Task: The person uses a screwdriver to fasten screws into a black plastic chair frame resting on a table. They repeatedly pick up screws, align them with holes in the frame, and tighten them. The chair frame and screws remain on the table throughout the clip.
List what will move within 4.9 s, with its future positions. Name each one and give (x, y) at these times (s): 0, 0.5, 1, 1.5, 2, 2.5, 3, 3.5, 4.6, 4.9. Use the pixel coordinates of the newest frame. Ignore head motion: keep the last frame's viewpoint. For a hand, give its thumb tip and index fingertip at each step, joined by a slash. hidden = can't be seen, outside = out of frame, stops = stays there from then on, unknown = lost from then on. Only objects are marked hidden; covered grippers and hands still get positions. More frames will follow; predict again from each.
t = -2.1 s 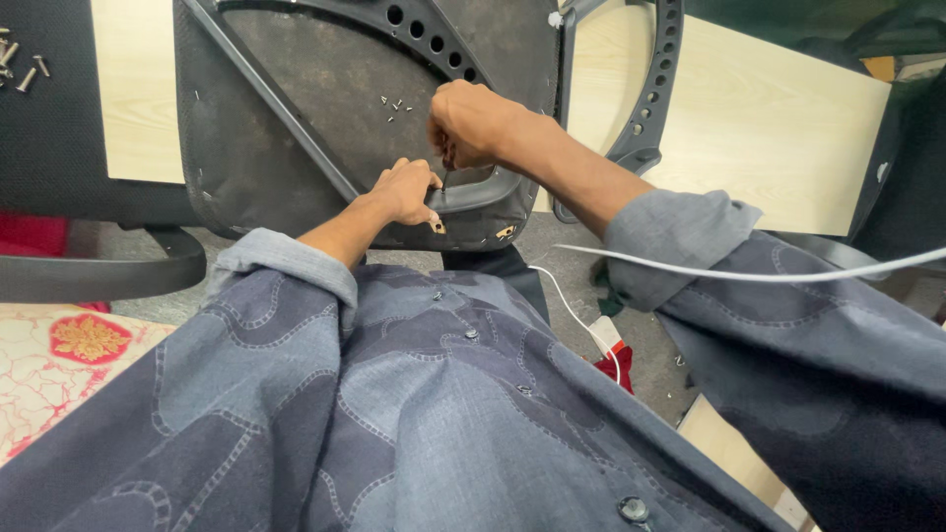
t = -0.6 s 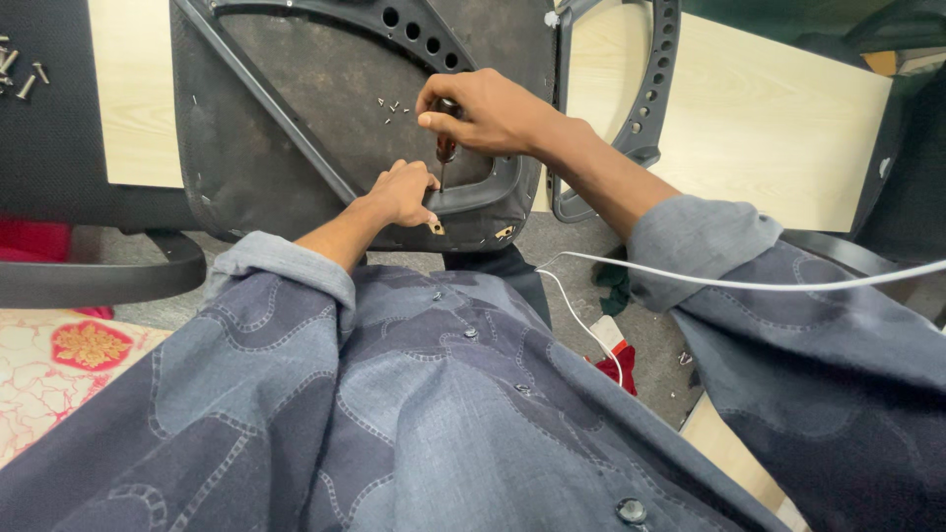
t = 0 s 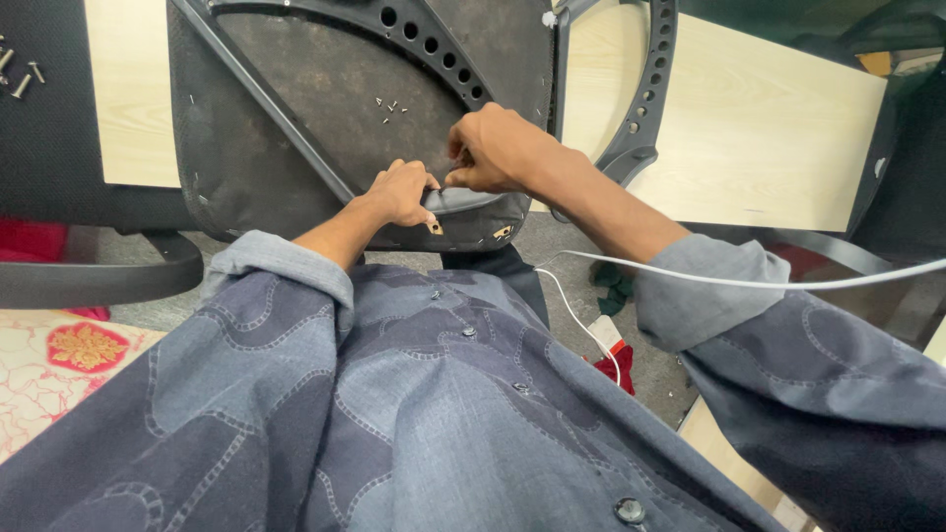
red and black screwdriver: (460, 163) (465, 176) (464, 179) (468, 178) (465, 187) (471, 183) (473, 186) (472, 186) (475, 190) (468, 194)
right hand: (457, 180)/(461, 157) (475, 185)/(461, 164) (472, 186)/(462, 171) (472, 180)/(462, 161) (475, 175)/(479, 175) (466, 184)/(476, 162) (482, 194)/(469, 163) (478, 195)/(462, 164) (483, 196)/(469, 163) (480, 184)/(483, 182)

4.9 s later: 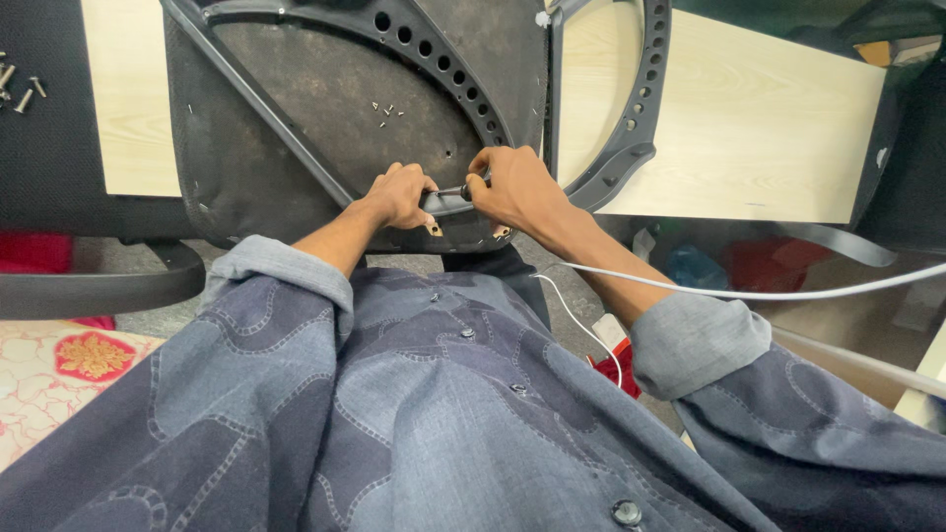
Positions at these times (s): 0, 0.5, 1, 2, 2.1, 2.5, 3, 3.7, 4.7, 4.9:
red and black screwdriver: (467, 191) (472, 188) (477, 187) (478, 189) (480, 190) (481, 192) (471, 197) (483, 202) (507, 205) (508, 205)
black plastic armrest frame: (415, 44) (417, 45) (417, 45) (417, 44) (417, 45) (417, 44) (418, 45) (416, 52) (423, 73) (423, 73)
left hand: (430, 224)/(434, 193) (429, 226)/(434, 192) (429, 227)/(434, 194) (429, 225)/(437, 188) (429, 224)/(435, 187) (429, 224)/(433, 190) (430, 222)/(434, 188) (423, 211)/(419, 187) (427, 199)/(425, 202) (429, 202)/(430, 204)
right hand: (479, 182)/(482, 179) (472, 179)/(485, 168) (468, 187)/(480, 164) (487, 200)/(479, 167) (491, 198)/(479, 168) (496, 201)/(476, 178) (472, 199)/(483, 182) (501, 205)/(507, 196) (522, 207)/(530, 198) (521, 208)/(528, 199)

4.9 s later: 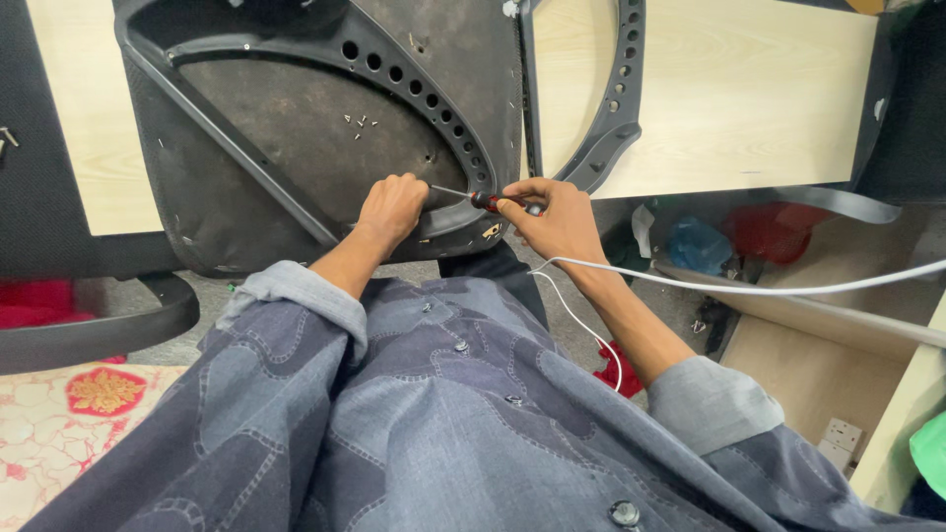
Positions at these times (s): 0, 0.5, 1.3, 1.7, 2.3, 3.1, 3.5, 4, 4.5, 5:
red and black screwdriver: (489, 201) (492, 199) (535, 195) (532, 197) (513, 193) (467, 205) (449, 192) (444, 203) (459, 210) (460, 197)
black plastic armrest frame: (389, 69) (389, 69) (393, 69) (391, 74) (416, 59) (408, 54) stops
left hand: (411, 201)/(412, 202) (336, 130)/(337, 132) (443, 228)/(430, 192) (438, 247)/(448, 204) (372, 236)/(408, 202) (418, 228)/(418, 200) (419, 228)/(419, 200) (422, 220)/(422, 201) stops
right hand: (503, 204)/(510, 193) (505, 202)/(513, 189) (546, 203)/(553, 191) (542, 204)/(548, 191) (515, 196)/(523, 180) (468, 217)/(466, 196) (457, 208)/(433, 196) (428, 228)/(434, 189) (464, 214)/(470, 207) (437, 202)/(453, 179)

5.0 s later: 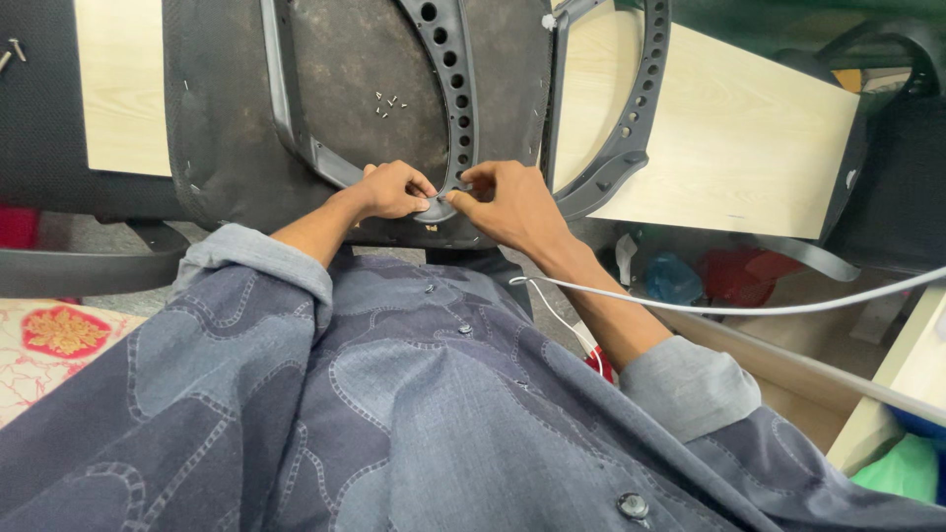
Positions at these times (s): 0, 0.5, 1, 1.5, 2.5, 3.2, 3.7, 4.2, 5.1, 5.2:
red and black screwdriver: (473, 194) (463, 191) (462, 197) (460, 192) (471, 192) (463, 200) (461, 196) (453, 180) (465, 198) (465, 194)
right hand: (451, 194)/(468, 175) (453, 198)/(461, 184) (439, 203)/(461, 171) (453, 200)/(459, 187) (452, 199)/(476, 190) (439, 216)/(459, 185) (468, 208)/(447, 186) (433, 195)/(454, 182) (444, 220)/(446, 189) (439, 207)/(458, 197)

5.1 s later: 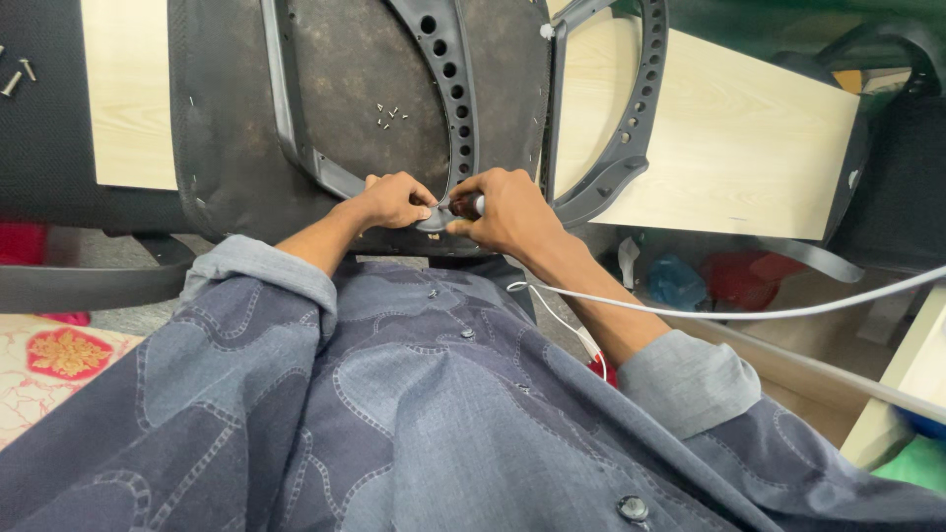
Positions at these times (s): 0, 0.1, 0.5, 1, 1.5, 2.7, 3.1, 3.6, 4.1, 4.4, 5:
right hand: (447, 228)/(448, 197) (442, 216)/(460, 204) (462, 215)/(456, 200) (451, 188)/(478, 209) (469, 215)/(458, 188) (456, 197)/(464, 187) (470, 217)/(453, 203) (463, 207)/(466, 193) (474, 212)/(462, 199) (454, 184)/(465, 191) (467, 212)/(458, 189)

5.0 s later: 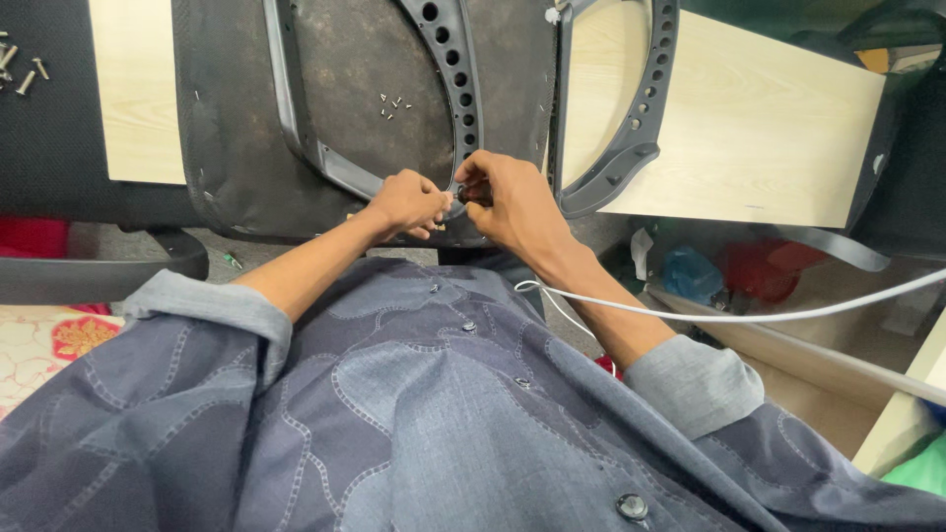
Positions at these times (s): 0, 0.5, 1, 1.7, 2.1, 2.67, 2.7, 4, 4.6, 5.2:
red and black screwdriver: (473, 191) (471, 199) (479, 191) (458, 151) (466, 147) (469, 140) (469, 140) (462, 168) (457, 153) (459, 150)
black plastic armrest frame: (448, 47) (449, 48) (448, 49) (457, 55) (455, 56) (454, 54) (454, 54) (440, 22) (435, 27) (447, 28)
left hand: (444, 199)/(441, 213) (456, 183)/(466, 202) (429, 201)/(436, 201) (455, 188)/(453, 166) (466, 188)/(445, 163) (454, 179)/(455, 149) (454, 180)/(455, 151) (452, 197)/(460, 167) (448, 194)/(434, 165) (452, 187)/(445, 150)
right hand: (473, 202)/(463, 178) (451, 212)/(451, 172) (467, 210)/(467, 180) (465, 178)/(448, 122) (451, 168)/(454, 134) (450, 158)/(449, 125) (450, 155)/(450, 125) (463, 186)/(447, 154) (446, 175)/(447, 134) (443, 175)/(438, 132)

